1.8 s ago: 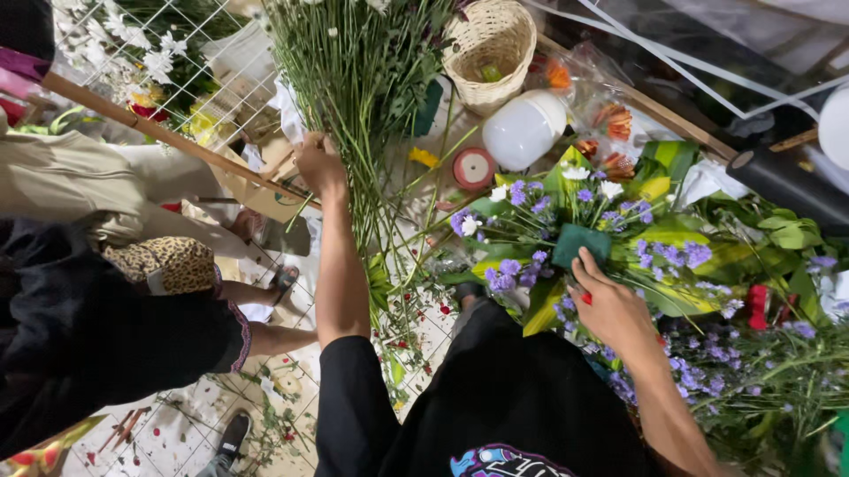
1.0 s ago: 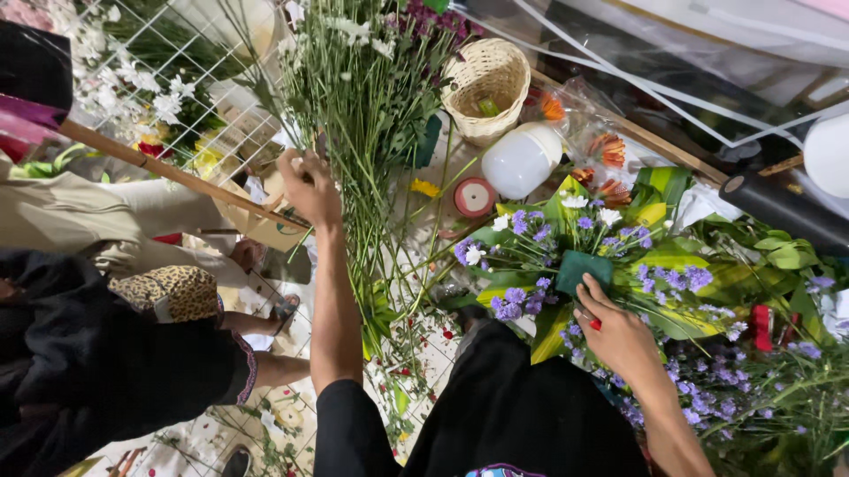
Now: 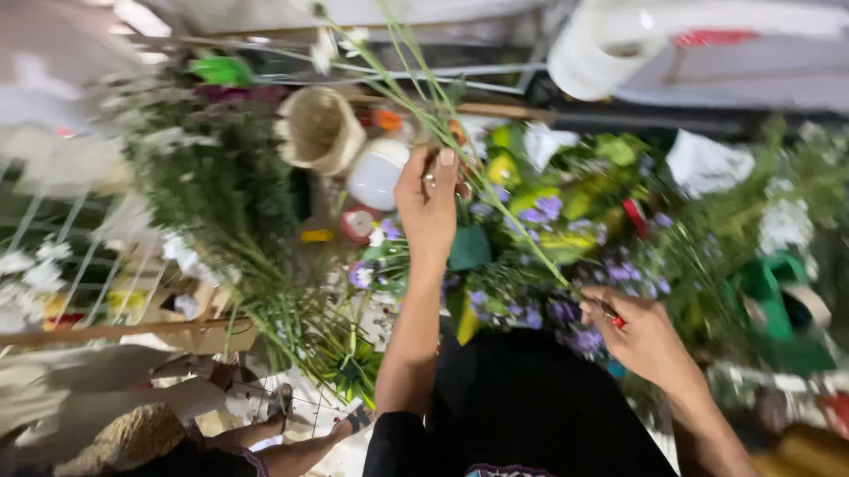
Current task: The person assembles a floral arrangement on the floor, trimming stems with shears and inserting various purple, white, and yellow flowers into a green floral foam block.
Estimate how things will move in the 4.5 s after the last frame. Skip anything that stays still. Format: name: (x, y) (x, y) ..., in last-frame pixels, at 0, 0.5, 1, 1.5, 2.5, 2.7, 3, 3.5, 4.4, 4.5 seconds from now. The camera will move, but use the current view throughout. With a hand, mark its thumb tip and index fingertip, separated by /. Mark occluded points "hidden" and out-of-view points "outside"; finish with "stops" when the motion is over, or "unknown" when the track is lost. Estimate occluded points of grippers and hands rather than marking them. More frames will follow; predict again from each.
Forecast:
red utility knife: (614, 319) (672, 381) (678, 375) (666, 284) hidden hidden hidden (630, 262) (610, 288) (609, 288)
long white chrysanthemum stalk: (444, 133) (592, 216) (644, 220) (641, 208) (640, 253) (640, 253) (640, 253) (630, 204) (638, 208) (638, 208)
short white flower sprig: hidden hidden hidden (643, 295) (487, 160) (490, 165) stops
left hand: (449, 155)/(454, 150) (597, 211)/(587, 207) (667, 233)/(663, 229) (633, 266)/(638, 257) (469, 221)/(466, 218) (467, 220)/(461, 216) (473, 215)/(466, 217) (614, 200)/(596, 195) (493, 220)/(494, 219) (496, 217)/(498, 218)
right hand: (595, 308)/(584, 299) (646, 371)/(638, 362) (726, 327)/(676, 319) (686, 236)/(656, 227) (517, 280)/(500, 278) (511, 283)/(495, 276) (538, 274)/(518, 268) (676, 208)/(625, 209) (622, 237)/(595, 234) (622, 238)/(595, 234)

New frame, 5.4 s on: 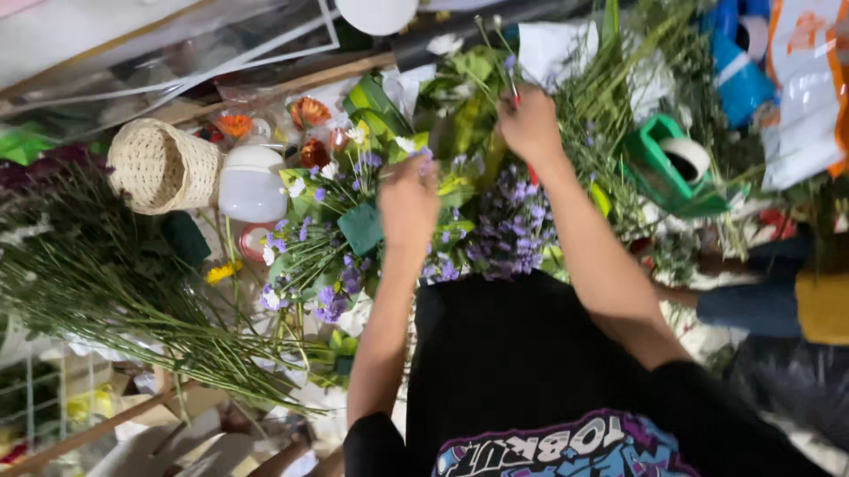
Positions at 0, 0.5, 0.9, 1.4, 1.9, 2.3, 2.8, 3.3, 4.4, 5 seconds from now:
red utility knife: (523, 135) (517, 198) (512, 199) (542, 211) (575, 255) (524, 215) (539, 236) (438, 248) (423, 238) (414, 245)
long white chrysanthemum stalk: (504, 80) (506, 111) (500, 130) (508, 132) (510, 150) (496, 117) (525, 146) (535, 185) stops
short white flower sprig: hidden (488, 93) (427, 188) (410, 188) (420, 183) stops
short white flower sprig: hidden hidden hidden hidden hidden hidden (564, 163) (454, 169) (454, 171) (439, 170)
left hand: (432, 167)/(426, 154) (516, 123)/(514, 116) (399, 218)/(409, 201) (376, 216)/(379, 219) (417, 196)/(414, 184) (513, 121)/(506, 124) (495, 231)/(499, 233) (381, 253)/(378, 246) (379, 254)/(359, 223) (379, 255)/(359, 224)
right hand: (504, 100)/(509, 114) (528, 137)/(502, 147) (523, 135)/(486, 142) (555, 149)/(519, 149) (578, 188)/(547, 194) (524, 156)/(504, 175) (504, 223)/(505, 222) (403, 217)/(404, 228) (404, 208)/(405, 212) (392, 211)/(392, 219)

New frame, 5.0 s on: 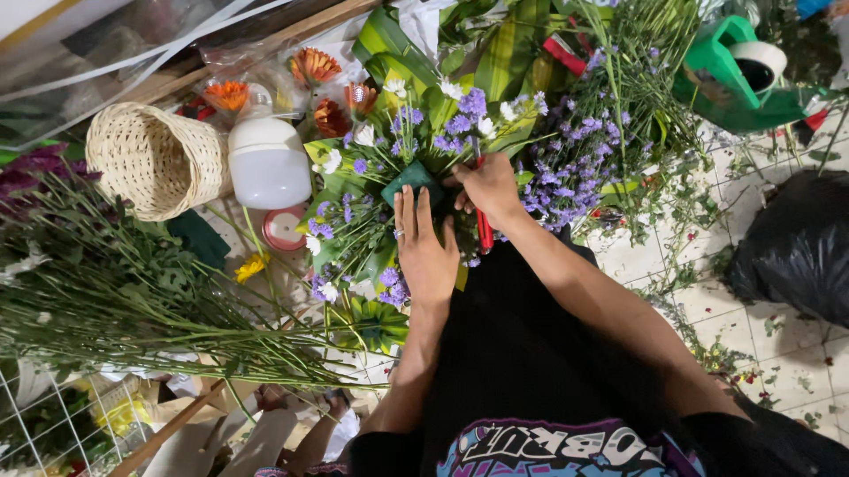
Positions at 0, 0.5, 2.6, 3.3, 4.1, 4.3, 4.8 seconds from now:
red utility knife: (483, 201) (512, 236) (624, 240) (679, 184) (593, 149) (590, 101) (518, 213)
long white chrysanthemum stalk: hidden hidden (589, 239) (628, 60) (575, 57) (563, 47) (570, 75)
short white flower sprig: (508, 111) (493, 145) stops
short white flower sprig: hidden hidden hidden hidden (588, 49) (713, 205) (386, 276)
left hand: (448, 219)/(425, 188) (412, 229)/(399, 213) (452, 121)/(461, 116) (516, 66)/(511, 50) (593, 84)/(583, 77) (618, 160)/(618, 142) (381, 258)/(383, 261)
right hand: (455, 168)/(453, 176) (468, 180)/(473, 187) (599, 240)/(574, 219) (656, 190)/(640, 181) (596, 83)/(572, 99) (594, 53)/(567, 73) (467, 173)/(445, 186)

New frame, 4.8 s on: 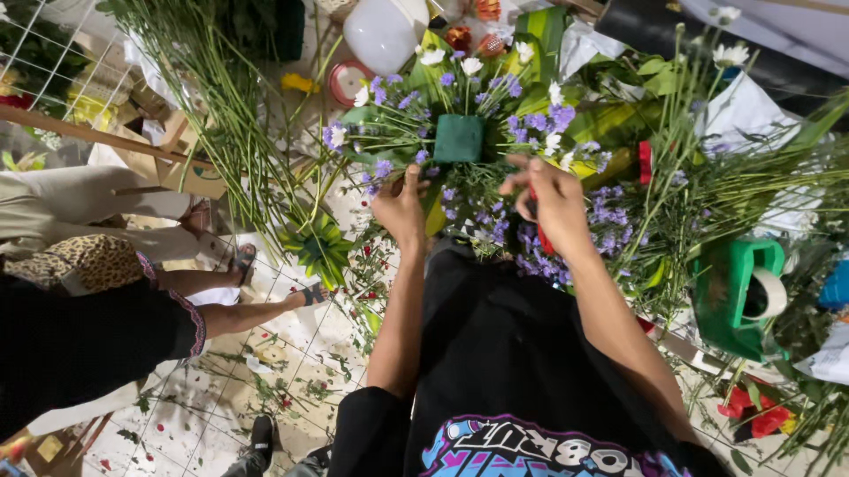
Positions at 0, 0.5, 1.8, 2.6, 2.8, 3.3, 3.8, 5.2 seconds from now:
red utility knife: (540, 225) hidden hidden (644, 242) (642, 225) (634, 233) (664, 213) (698, 214)
long white chrysanthemum stalk: (670, 152) (670, 152) (670, 152) (694, 147) (713, 154) (687, 146) (702, 122) (713, 137)
short white flower sprig: (405, 186) (429, 206) (413, 179) hidden hidden hidden hidden hidden
short white flower sprig: (730, 56) (730, 56) hidden (729, 74) (784, 61) (675, 162) (530, 249) (430, 202)
left hand: (415, 169)/(413, 175) (453, 187)/(453, 185) (431, 167)/(426, 172) (695, 134)/(676, 123) (719, 133)/(715, 121) (672, 172)/(672, 164) (577, 237)/(587, 227) (456, 194)/(445, 188)
right hand: (538, 160)/(512, 159) (464, 182)/(457, 175) (453, 149)/(449, 160) (690, 179)/(658, 186) (692, 172)/(674, 177) (672, 175)/(646, 182) (709, 153)/(675, 144) (765, 152)/(736, 145)

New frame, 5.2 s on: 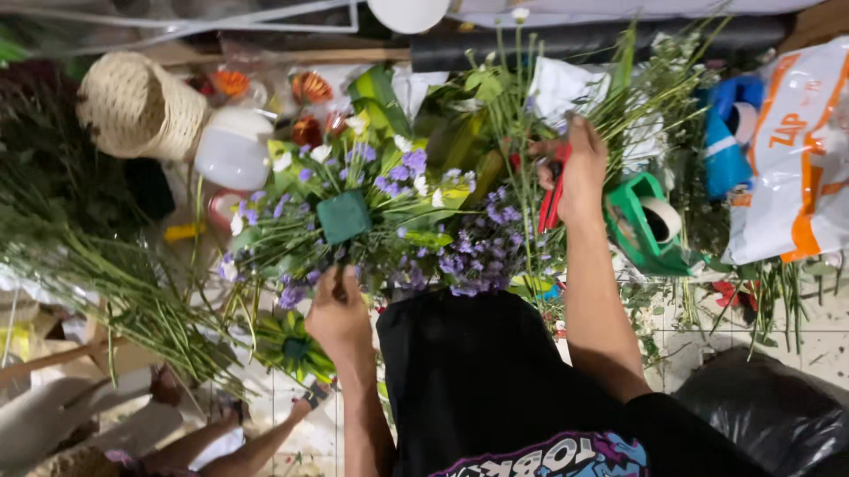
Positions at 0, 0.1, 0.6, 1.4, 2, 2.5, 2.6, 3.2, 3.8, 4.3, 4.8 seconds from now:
red utility knife: (553, 188) (554, 187) (534, 194) (565, 209) (505, 247) (490, 260) (487, 262) (470, 276) (468, 250) (486, 248) (547, 214)
long white chrysanthemum stalk: (524, 126) (529, 116) (533, 116) (545, 142) (490, 181) (485, 176) stops
short white flower sprig: (520, 16) (528, 14) (578, 23) (342, 166) (371, 284) (341, 402) (327, 384) (366, 360) (377, 294) (370, 289) (360, 277)
left hand: (354, 266)/(343, 265) (400, 225)/(394, 216) (530, 118)/(522, 111) (463, 122)/(478, 122) (443, 248)/(438, 233) (369, 352)/(389, 308) (393, 308)/(380, 315) (404, 288)/(409, 289) (366, 248)/(365, 242) (360, 242)/(362, 241) (353, 253)/(357, 251)
right hand: (569, 119)/(549, 121) (556, 120)/(535, 135) (532, 151)/(515, 155) (560, 140)/(539, 148) (476, 232)/(470, 233) (502, 213)/(494, 231) (491, 240)/(471, 234) (436, 262)/(421, 250) (436, 234)/(425, 227) (454, 229)/(443, 219) (519, 203)/(528, 186)

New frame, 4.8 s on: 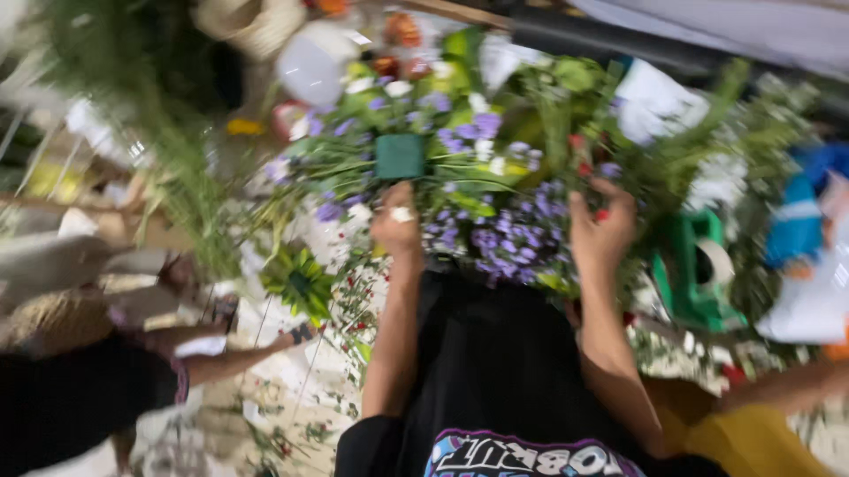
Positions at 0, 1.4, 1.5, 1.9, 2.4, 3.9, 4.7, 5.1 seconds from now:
red utility knife: (600, 215) (427, 235) (402, 223) (355, 206) (401, 114) (543, 196) (519, 258) (506, 291)
long white chrysanthemum stalk: hidden outside outside outside outside (557, 104) (560, 186) (560, 186)
short white flower sprig: hidden hidden hidden hidden hidden (497, 119) (398, 250) (377, 242)
left hand: (398, 194)/(401, 195) (14, 84)/(10, 86) (6, 97)/outside outside outside (559, 124)/(551, 121) (466, 217)/(465, 221) (451, 228)/(446, 226)
right hand: (575, 196)/(592, 182) (407, 229)/(399, 230) (381, 221)/(373, 221) (331, 205)/(325, 211) (364, 111)/(357, 88) (578, 140)/(562, 150) (497, 242)/(490, 216) (478, 269)/(492, 249)

